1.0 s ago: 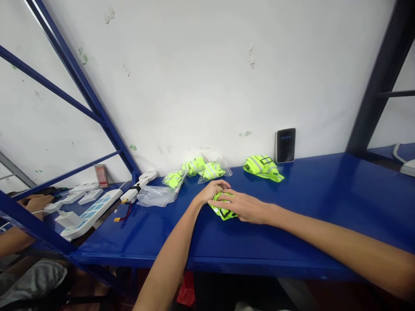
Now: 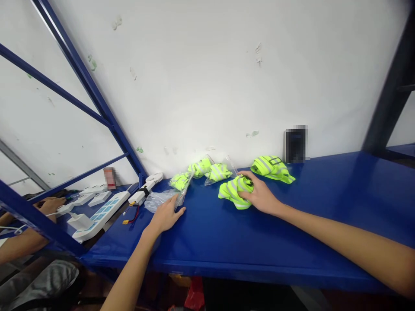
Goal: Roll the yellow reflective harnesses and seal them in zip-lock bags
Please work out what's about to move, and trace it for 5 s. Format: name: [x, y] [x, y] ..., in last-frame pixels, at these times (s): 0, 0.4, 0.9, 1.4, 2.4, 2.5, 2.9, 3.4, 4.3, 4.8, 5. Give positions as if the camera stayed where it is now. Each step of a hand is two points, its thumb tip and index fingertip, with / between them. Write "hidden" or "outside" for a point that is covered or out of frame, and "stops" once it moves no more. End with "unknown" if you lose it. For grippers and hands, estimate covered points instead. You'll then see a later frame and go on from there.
yellow reflective harness: [236, 192] [243, 191] [242, 187] [252, 178] [251, 185] [252, 183] [248, 185] [251, 185] [248, 188] stops
clear zip-lock bag: [163, 202] [174, 218] [195, 201] [211, 196] [214, 195] [214, 195] [212, 198] [214, 199] [214, 198] stops
left hand: [185, 206]/[180, 194] [193, 234]/[193, 209] [215, 214]/[209, 180] [235, 207]/[227, 179] [235, 201]/[231, 181] [236, 201]/[231, 181] [238, 204]/[232, 182] [240, 208]/[236, 189] [241, 209]/[231, 182] [243, 206]/[234, 181] [236, 205]/[229, 182]
right hand: [240, 193]/[236, 178] [248, 175]/[243, 177] [241, 176]/[245, 171] [254, 169]/[256, 165] [249, 176]/[251, 172] [250, 176]/[252, 170] [247, 180]/[247, 172] [251, 174]/[255, 170] [248, 175]/[249, 173] [247, 179]/[250, 174] [247, 180]/[250, 175]

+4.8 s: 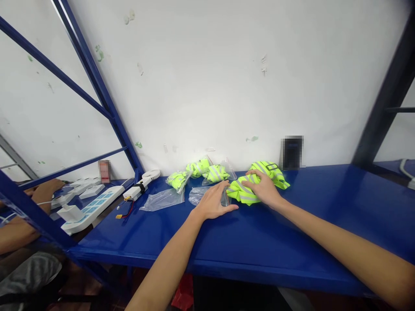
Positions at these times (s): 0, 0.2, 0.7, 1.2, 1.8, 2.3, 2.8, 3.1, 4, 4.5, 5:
yellow reflective harness: [245, 190] [246, 191] [243, 193] [245, 193] [247, 192] [242, 193] [241, 193] [241, 194] [241, 199] stops
clear zip-lock bag: [210, 195] [211, 195] [212, 194] [213, 196] [218, 197] stops
left hand: [239, 207]/[232, 182] [232, 205]/[227, 184] [235, 204]/[230, 182] [239, 206]/[232, 181] [246, 212]/[238, 181] [245, 211]/[236, 181] [248, 213]/[233, 180] [248, 213]/[233, 182] [247, 212]/[236, 186] [251, 217]/[241, 186] [251, 216]/[240, 184]
right hand: [244, 181]/[247, 177] [244, 183]/[247, 178] [242, 182]/[246, 179] [243, 183]/[245, 178] [245, 179]/[250, 173] [241, 185]/[244, 175] [242, 178]/[250, 183] [240, 182]/[241, 180] [241, 185]/[243, 189] [238, 183]/[240, 188] [242, 186]/[240, 185]

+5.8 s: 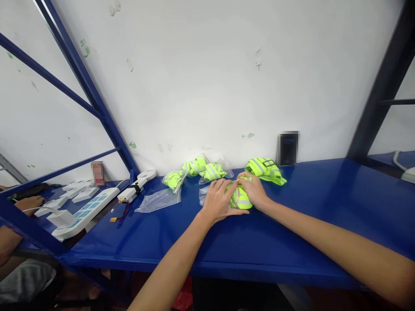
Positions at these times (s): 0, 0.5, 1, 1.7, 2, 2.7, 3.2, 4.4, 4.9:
yellow reflective harness: [240, 197] [237, 193] [230, 197] [230, 196] [224, 196] [211, 199] [213, 199] [216, 197] [216, 200]
left hand: [248, 214]/[240, 183] [243, 211]/[234, 181] [234, 213]/[229, 183] [241, 209]/[233, 181] [234, 206]/[227, 182] [244, 202]/[234, 191] [225, 192]/[226, 178] [232, 194]/[231, 173] [226, 176]/[221, 181]
right hand: [239, 180]/[238, 181] [242, 179]/[235, 178] [236, 196]/[225, 188] [226, 198]/[225, 201] [234, 196]/[225, 183] [230, 204]/[228, 206] [233, 191]/[230, 184] [234, 191]/[234, 192] [236, 201]/[228, 190]

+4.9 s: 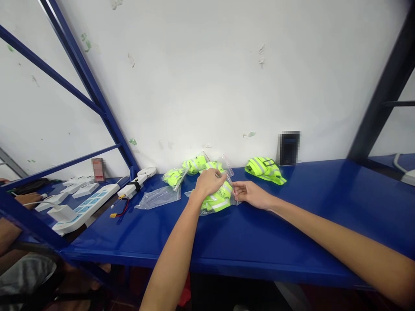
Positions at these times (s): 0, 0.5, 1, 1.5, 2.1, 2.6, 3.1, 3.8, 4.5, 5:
left hand: [226, 174]/[221, 180] [228, 176]/[224, 180] [229, 175]/[227, 181] [229, 176]/[228, 181] [231, 177]/[229, 183] [233, 178]/[232, 182] [224, 172]/[224, 175] [229, 181]/[228, 171] [231, 183]/[234, 174] [234, 181]/[238, 166]
right hand: [235, 200]/[227, 188] [231, 191]/[236, 198] [233, 192]/[234, 197] [234, 185]/[233, 188] [233, 184]/[234, 188] [233, 184]/[236, 189] [234, 187]/[236, 191] [234, 188]/[234, 191] [235, 187]/[236, 190] [235, 186]/[240, 194]

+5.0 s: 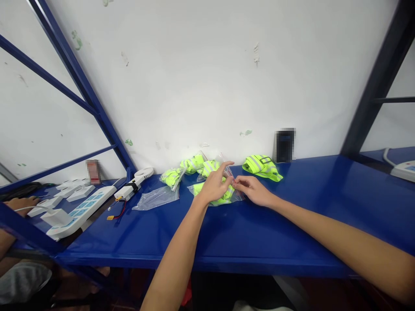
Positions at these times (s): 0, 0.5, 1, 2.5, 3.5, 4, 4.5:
yellow reflective harness: [215, 193] [214, 192] [214, 192] [220, 191] [204, 160] stops
clear zip-lock bag: [217, 191] [215, 190] [215, 190] [223, 190] [208, 160] stops
yellow reflective harness: [262, 168] [262, 168] [262, 168] [262, 168] [251, 169] [245, 189] [240, 197]
left hand: [231, 179]/[235, 164] [227, 174]/[233, 164] [227, 174]/[232, 164] [220, 172]/[224, 171] [218, 177]/[222, 173] [230, 179]/[233, 170] [236, 188]/[234, 171]
right hand: [232, 184]/[237, 191] [234, 192]/[241, 196] [235, 196]/[239, 194] [231, 186]/[236, 191] [250, 177]/[248, 163] [243, 179]/[237, 174] [243, 180]/[239, 178]

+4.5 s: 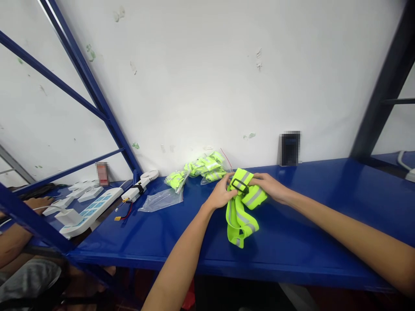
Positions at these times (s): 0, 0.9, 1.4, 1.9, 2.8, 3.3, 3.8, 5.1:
yellow reflective harness: [244, 200] [260, 221] [259, 216] [257, 216] [246, 218] [252, 217] [253, 220] [251, 222]
left hand: [239, 191]/[238, 174] [255, 205]/[261, 181] [230, 179]/[232, 179] [226, 174]/[227, 168] unknown
right hand: [247, 183]/[243, 181] [253, 177]/[251, 188] [256, 183]/[246, 163] [249, 175]/[247, 165] [244, 186]/[244, 188] [244, 180]/[244, 181] [244, 179]/[242, 186] [244, 180]/[242, 169]

